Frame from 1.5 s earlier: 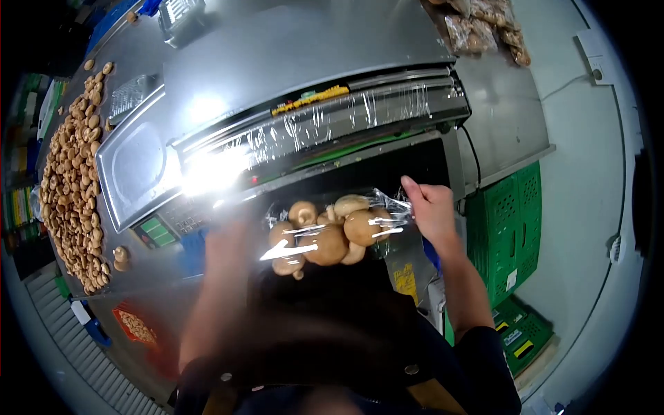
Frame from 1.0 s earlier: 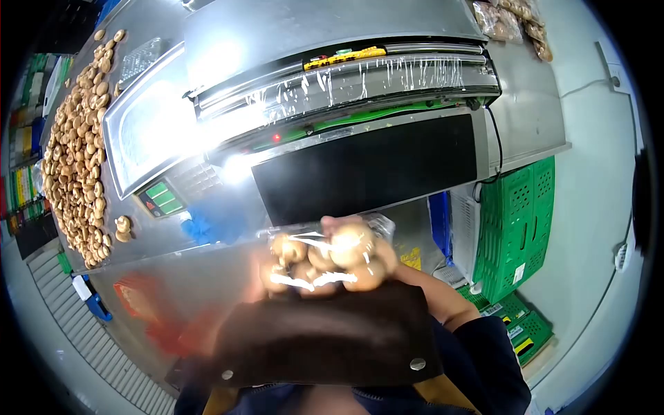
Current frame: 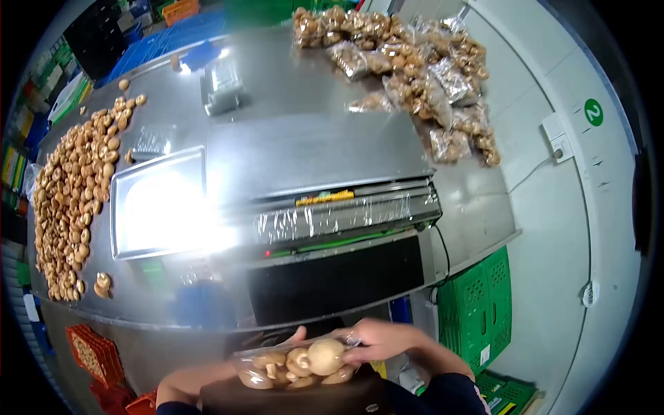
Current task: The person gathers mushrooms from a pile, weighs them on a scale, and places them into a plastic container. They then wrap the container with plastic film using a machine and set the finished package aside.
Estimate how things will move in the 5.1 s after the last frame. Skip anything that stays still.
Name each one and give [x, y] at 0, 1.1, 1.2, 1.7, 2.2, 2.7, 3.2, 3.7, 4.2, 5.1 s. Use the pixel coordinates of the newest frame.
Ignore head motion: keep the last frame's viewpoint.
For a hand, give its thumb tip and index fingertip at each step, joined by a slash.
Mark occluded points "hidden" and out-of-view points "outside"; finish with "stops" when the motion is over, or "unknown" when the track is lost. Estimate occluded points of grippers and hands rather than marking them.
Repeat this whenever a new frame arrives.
heap of brown mushrooms: [75, 197] [75, 197] [75, 197] [75, 197] [72, 221] [69, 222] [62, 206] [77, 210] [91, 214] [89, 219]
left hand: [320, 326]/[325, 322] [81, 260]/[72, 251] [80, 259]/[70, 249] [35, 245]/[35, 245] [41, 232]/[44, 230] [66, 237]/[57, 230] [32, 203]/[29, 198] unknown
right hand: [340, 358]/[343, 355] [79, 228]/[81, 223] [70, 227]/[72, 220] [30, 161]/[33, 151] [44, 185]/[49, 184] [65, 227]/[60, 212] [54, 144]/[56, 136] unknown

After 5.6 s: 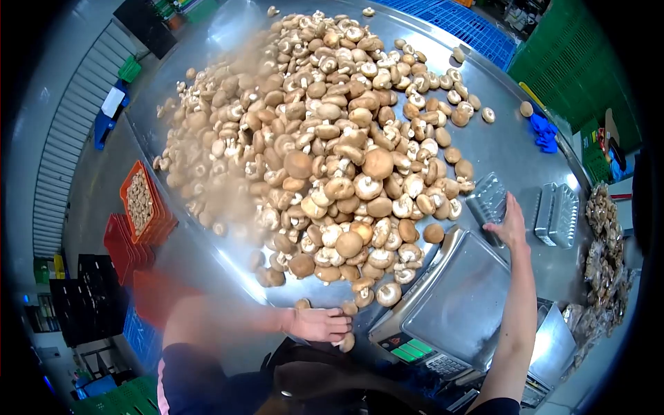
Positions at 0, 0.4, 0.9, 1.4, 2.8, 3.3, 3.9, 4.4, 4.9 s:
clear plastic mushroom tray: [489, 202] [489, 204] [508, 228] [343, 364] [339, 267] [354, 294] [465, 326] [479, 356] [479, 356]
heap of brown mushrooms: [316, 150] [316, 150] [318, 187] [327, 160] stops
large brown mushroom: hidden hidden hidden hidden hidden [346, 269] [474, 311] [482, 335] [475, 330]
left hand: [331, 339]/[348, 338] [354, 359]/[364, 356] [323, 295]/[332, 282] [306, 342]/[310, 345] [309, 246]/[312, 241] [315, 284]/[311, 261] [427, 316]/[432, 302] [468, 336]/[487, 313] [466, 335]/[487, 317]
right hand: [488, 229]/[511, 192] [489, 229]/[511, 194] [497, 240]/[522, 202] [376, 343]/[331, 359] [374, 267]/[373, 257] [391, 309]/[400, 286] [478, 343]/[490, 328] [481, 363]/[499, 352] [457, 362]/[480, 353]

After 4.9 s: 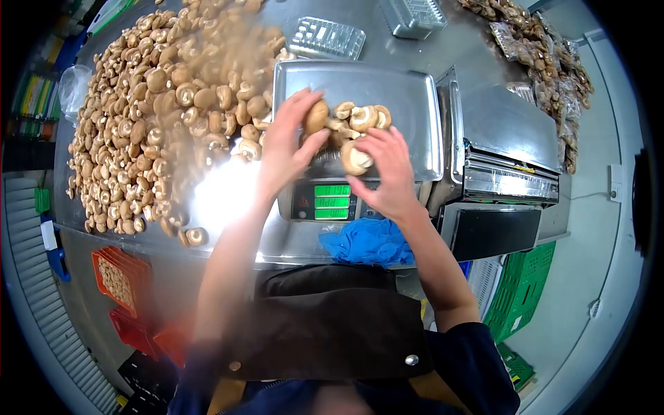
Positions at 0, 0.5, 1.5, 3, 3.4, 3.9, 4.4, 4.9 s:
clear plastic mushroom tray: [348, 135] [348, 135] [346, 134] [472, 132] [531, 135] [538, 140] [538, 140] [551, 165]
large brown mushroom: [315, 116] [293, 126] [327, 126] [471, 126] [536, 124] [542, 129] [542, 129] [556, 167]
sheet of clear plastic film: hidden hidden hidden hidden [496, 181] [496, 181] [528, 194] [520, 159]
left hand: [324, 133]/[319, 97] [307, 138]/[291, 102] [345, 161]/[328, 105] [406, 141]/[400, 105] [508, 127]/[503, 107] [507, 172]/[511, 158] [530, 173]/[530, 173] [530, 155]/[528, 149]
right hand: [358, 173]/[362, 140] [342, 170]/[341, 137] [357, 161]/[374, 104] [483, 161]/[498, 110] [545, 153]/[548, 127] [560, 185]/[567, 165] [588, 202]/[587, 197] [566, 171]/[564, 168]

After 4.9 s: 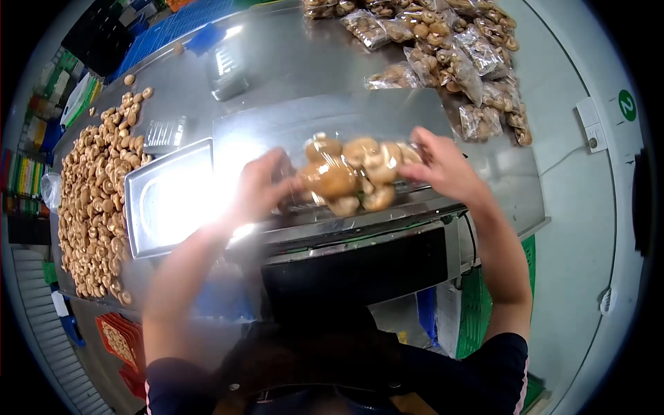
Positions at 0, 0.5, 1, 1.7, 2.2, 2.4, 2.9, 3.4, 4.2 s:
clear plastic mushroom tray: [351, 173] [347, 274] [317, 333] [298, 405] [244, 296] [278, 24] hidden hidden hidden
clear plastic mushroom tray: [166, 134] [166, 134] [166, 134] [166, 134] [166, 134] [166, 134] [166, 134] [155, 140] [131, 293]
large brown mushroom: [332, 178] [326, 274] [295, 325] hidden hidden hidden hidden hidden hidden
sheet of clear plastic film: [351, 176] [347, 267] [317, 330] hidden hidden hidden hidden hidden hidden
left hand: [295, 179]/[283, 174] [288, 268]/[284, 270] [252, 324]/[247, 334] [303, 400]/[343, 378] [196, 318]/[208, 312] [138, 297]/[144, 294] [128, 295]/[121, 288] [112, 273]/[96, 273] [126, 302]/[130, 301]
right hand: [399, 166]/[412, 158] [402, 254]/[401, 252] [378, 312]/[378, 326] [296, 357]/[284, 349] [279, 289]/[281, 291] [321, 162]/[303, 119] [139, 154]/[140, 133] [158, 154]/[154, 121] [125, 274]/[139, 278]

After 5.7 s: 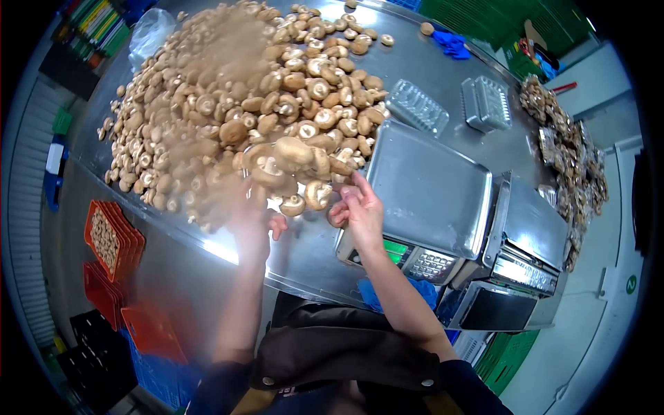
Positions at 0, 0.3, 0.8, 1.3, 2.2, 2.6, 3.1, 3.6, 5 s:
clear plastic mushroom tray: [301, 182] [399, 188] [435, 208] [445, 210] [445, 210] [445, 210] [439, 214] [441, 215] [548, 237]
brown mushroom: hidden [400, 169] [439, 177] [443, 156] [412, 200] hidden hidden hidden hidden
left hand: [264, 200]/[253, 179] [361, 212]/[360, 182] [394, 214]/[394, 193] [436, 177]/[436, 160] [412, 183]/[415, 173] [289, 229]/[284, 217] [446, 198]/[444, 180] [447, 211]/[440, 190] [548, 240]/[530, 219]
right hand: [347, 188]/[352, 171] [434, 206]/[441, 191] [460, 236]/[469, 222] [437, 163]/[440, 145] [459, 202]/[462, 175] [447, 184]/[447, 172] [452, 222]/[460, 201] [436, 226]/[453, 192] [563, 238]/[561, 228]

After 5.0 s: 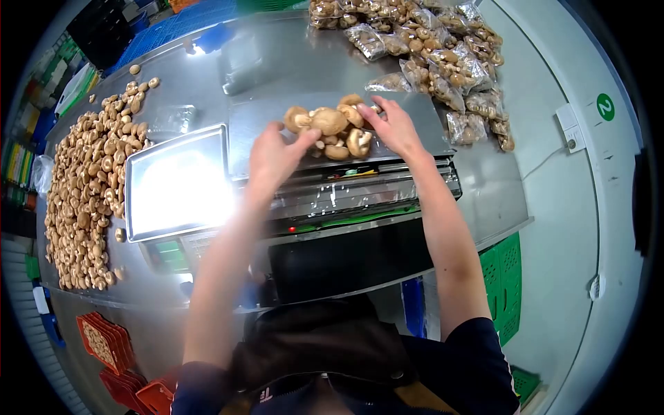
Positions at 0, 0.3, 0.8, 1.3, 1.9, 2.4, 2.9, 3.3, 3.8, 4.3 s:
clear plastic mushroom tray: [330, 130] [351, 129] [351, 129] [355, 148] [354, 257] [331, 320] [350, 381] [302, 337] outside hidden
sheet of clear plastic film: [342, 197] [342, 197] [350, 211] [346, 157] [345, 260] [327, 323] hidden hidden hidden hidden
left hand: [311, 134]/[279, 131] [292, 165]/[286, 142] [246, 229]/[253, 229] [325, 144]/[304, 132] [301, 248]/[296, 250] [285, 312]/[285, 316] [355, 352]/[357, 338] [311, 324]/[322, 323] [124, 282]/[113, 275] [109, 234]/[99, 229]
right hand: [357, 110]/[375, 101] [413, 139]/[412, 119] [467, 192]/[458, 190] [399, 119]/[403, 124] [408, 230]/[407, 239] [362, 300]/[362, 308] [319, 351]/[306, 350] [324, 312]/[312, 310] [331, 66]/[325, 61] [137, 143]/[141, 135]

